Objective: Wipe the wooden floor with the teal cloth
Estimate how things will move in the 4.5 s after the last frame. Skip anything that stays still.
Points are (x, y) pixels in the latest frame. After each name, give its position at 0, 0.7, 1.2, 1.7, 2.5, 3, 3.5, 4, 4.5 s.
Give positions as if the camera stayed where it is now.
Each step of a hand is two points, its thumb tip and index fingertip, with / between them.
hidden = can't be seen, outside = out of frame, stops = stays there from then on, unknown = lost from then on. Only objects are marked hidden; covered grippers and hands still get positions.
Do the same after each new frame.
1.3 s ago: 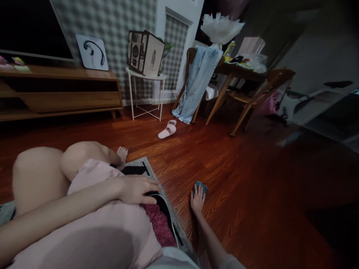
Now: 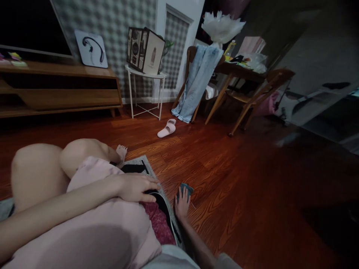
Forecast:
teal cloth: (186, 190) (198, 189) (183, 183) (199, 190) (201, 187) (180, 186) (205, 187) (179, 185) (216, 193)
right hand: (176, 195)/(179, 187) (188, 193)/(192, 186) (175, 189)/(177, 181) (188, 194)/(193, 187) (192, 191)/(195, 185) (172, 192)/(174, 183) (196, 189)/(199, 183) (171, 191)/(173, 182) (205, 194)/(209, 189)

